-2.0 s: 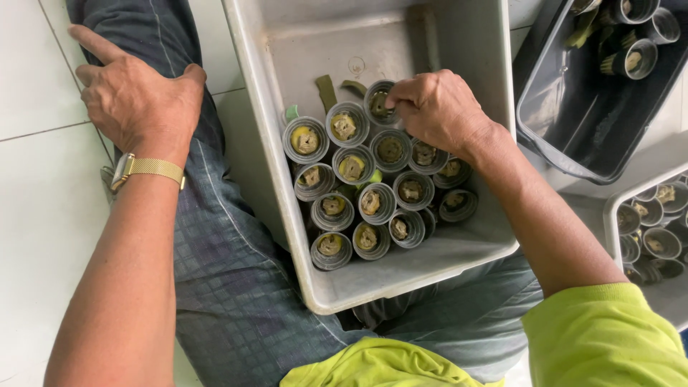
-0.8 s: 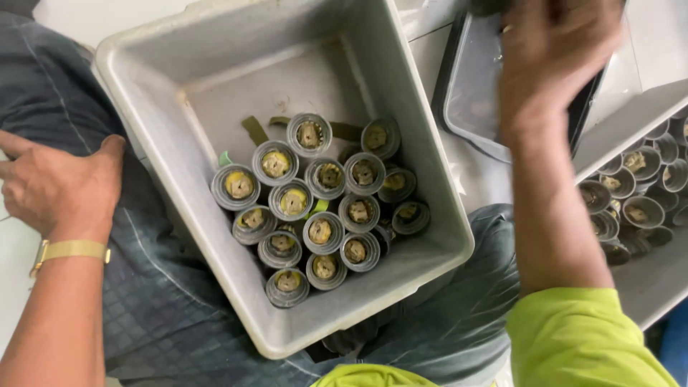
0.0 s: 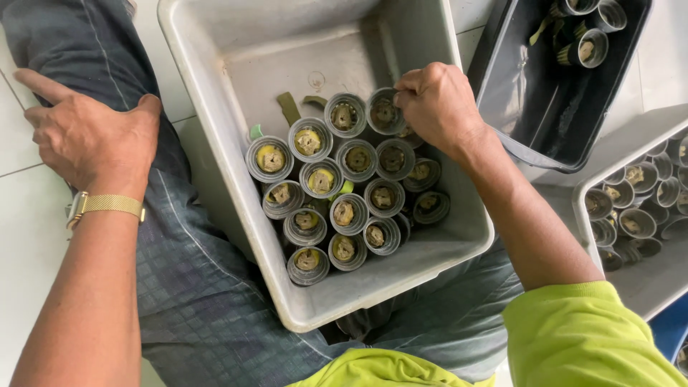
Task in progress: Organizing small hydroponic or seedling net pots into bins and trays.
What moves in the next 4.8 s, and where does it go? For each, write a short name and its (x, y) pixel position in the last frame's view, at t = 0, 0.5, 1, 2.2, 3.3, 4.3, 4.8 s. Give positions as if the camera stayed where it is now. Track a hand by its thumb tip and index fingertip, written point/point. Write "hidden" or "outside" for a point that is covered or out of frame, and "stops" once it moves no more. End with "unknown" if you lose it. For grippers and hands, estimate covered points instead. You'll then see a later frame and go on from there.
gray net pot with olive wick: (578, 3) (578, 3) (578, 3) outside (395, 64) (399, 84) (399, 84)
gray net pot with olive wick: (587, 49) (587, 49) (587, 49) (587, 49) (587, 49) (587, 49) (587, 12)
left hand: (149, 110)/(8, 76) (149, 109)/(9, 72) (124, 136)/(75, 143) (167, 97)/(35, 69) (172, 109)/(44, 80) (144, 113)/(85, 116) unknown
right hand: (403, 93)/(399, 86) (405, 93)/(400, 93) (430, 47)/(423, 56) outside (400, 47)/(385, 49) (461, 12)/(443, 4) (592, 21)/(587, 21)

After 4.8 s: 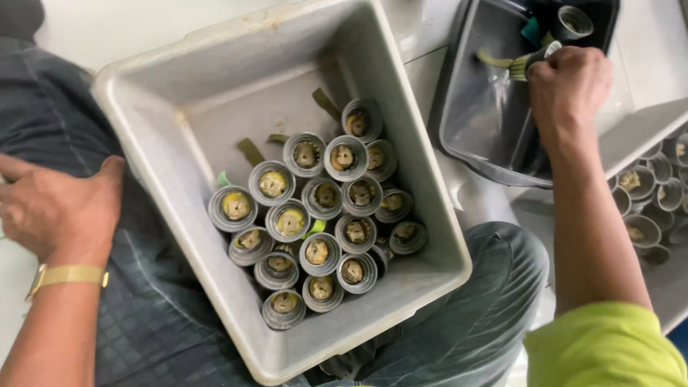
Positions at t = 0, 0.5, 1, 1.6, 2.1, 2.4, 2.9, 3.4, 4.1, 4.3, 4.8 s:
gray net pot with olive wick: (540, 62) (293, 86) (305, 120) (327, 119) (327, 125) (330, 128) (336, 133) (341, 132) stops
right hand: (549, 68)/(544, 67) (315, 82)/(319, 81) (325, 123)/(331, 129) (332, 96)/(318, 94) (336, 101)/(333, 100) (341, 104)/(336, 105) (342, 108)/(338, 110) (351, 111)/(341, 110) (358, 110)/(341, 101) (356, 112)/(343, 106) (359, 111)/(355, 114)

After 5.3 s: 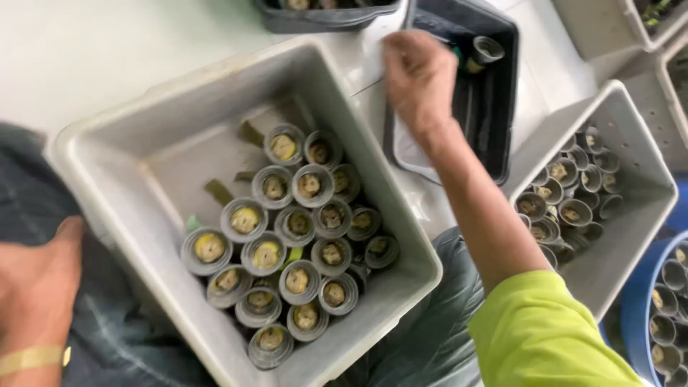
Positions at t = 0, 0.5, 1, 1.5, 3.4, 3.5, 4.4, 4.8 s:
gray net pot with teal wick: (485, 52) (494, 21) (269, 98) (277, 112) (269, 110) stops
gray net pot with olive wick: hidden hidden hidden hidden hidden hidden outside (19, 139)
left hand: (79, 226)/(33, 257) (86, 215)/(40, 244) (95, 223)/outside (110, 222)/outside (97, 218)/outside (89, 215)/outside (68, 217)/outside (72, 216)/outside
right hand: (393, 55)/(387, 49) (495, 45)/(491, 28) (322, 101)/(317, 95) (307, 114)/(317, 120) unknown

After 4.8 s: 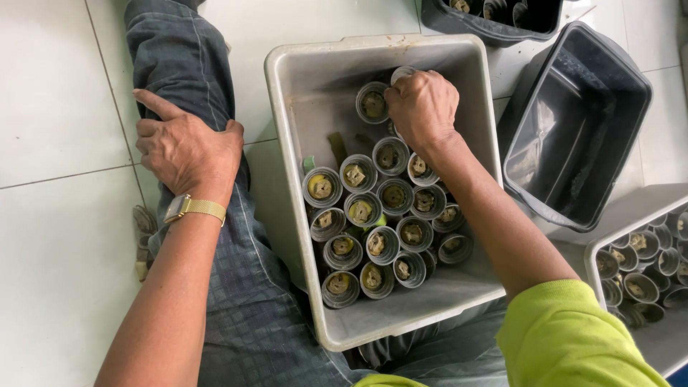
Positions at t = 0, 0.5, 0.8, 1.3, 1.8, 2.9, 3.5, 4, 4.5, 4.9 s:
gray net pot with green wick: (374, 102) (377, 105) (379, 111) (375, 115) (378, 101) (335, 146) (390, 100) (424, 73) (343, 150) (341, 154)
gray net pot with olive wick: (405, 80) (409, 83) (435, 121) stops
left hand: (234, 129)/(128, 93) (240, 131)/(136, 95) (241, 132)/(139, 96) (244, 131)/(142, 93) (249, 130)/(151, 91) (257, 126)/(161, 80) (259, 124)/(164, 76) stops
right hand: (390, 91)/(401, 99) (397, 92)/(403, 81) (404, 100)/(387, 85) (391, 96)/(391, 93) (400, 97)/(394, 93) (348, 132)/(343, 131) (415, 91)/(407, 83) (468, 62)/(461, 66) (352, 126)/(348, 128) (344, 133)/(341, 132)

